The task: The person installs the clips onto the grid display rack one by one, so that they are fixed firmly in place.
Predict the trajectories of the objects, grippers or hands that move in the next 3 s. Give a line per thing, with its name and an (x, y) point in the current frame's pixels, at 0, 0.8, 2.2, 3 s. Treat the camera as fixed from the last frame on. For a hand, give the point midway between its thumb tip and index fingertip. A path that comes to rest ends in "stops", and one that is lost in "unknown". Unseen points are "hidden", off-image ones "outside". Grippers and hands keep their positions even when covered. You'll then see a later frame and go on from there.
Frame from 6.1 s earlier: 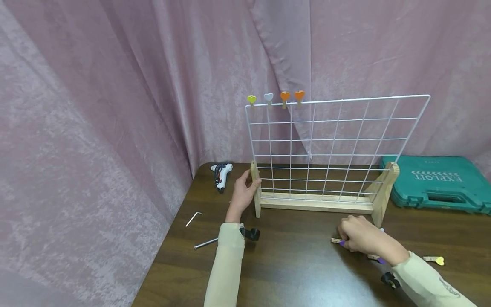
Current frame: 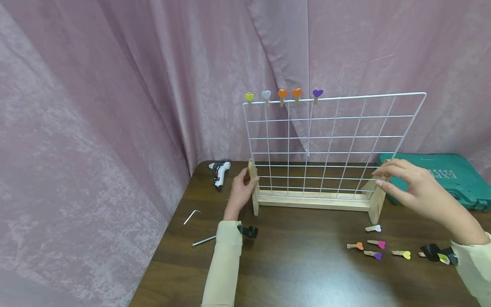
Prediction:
white heart wooden clip: (374, 229) (374, 229) (373, 220) (367, 165)
right hand: (372, 181) (374, 228) (375, 222) (368, 165)

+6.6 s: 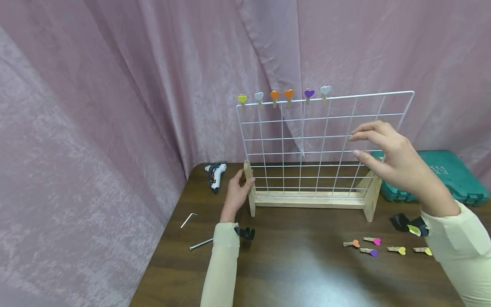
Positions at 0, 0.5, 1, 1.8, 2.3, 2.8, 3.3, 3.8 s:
orange heart wooden clip: (352, 244) (352, 244) (352, 244) (350, 243) (348, 244) (347, 233) (343, 209) (347, 166)
right hand: (349, 149) (347, 198) (347, 239) (350, 244) (350, 245) (345, 232) (345, 208) (351, 165)

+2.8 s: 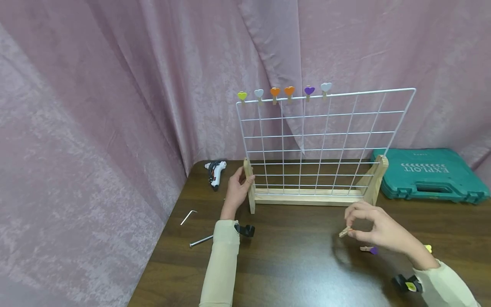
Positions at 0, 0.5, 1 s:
orange heart wooden clip: (346, 231) (343, 207) (347, 164)
right hand: (344, 230) (345, 207) (351, 163)

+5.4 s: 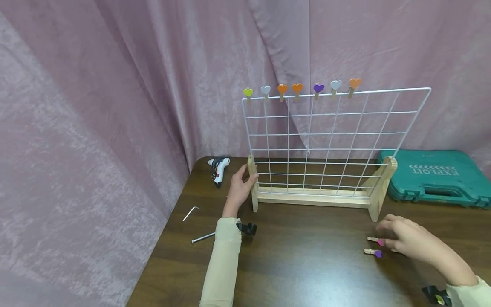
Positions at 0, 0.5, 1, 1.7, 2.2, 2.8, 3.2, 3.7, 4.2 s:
pink heart wooden clip: (377, 241) (378, 242) (376, 241) (372, 244) (371, 243) (373, 238) (378, 218) (389, 174) (395, 127)
right hand: (374, 237) (380, 246) (379, 243) (372, 243) (366, 239) (372, 240) (374, 219) (385, 176) (392, 130)

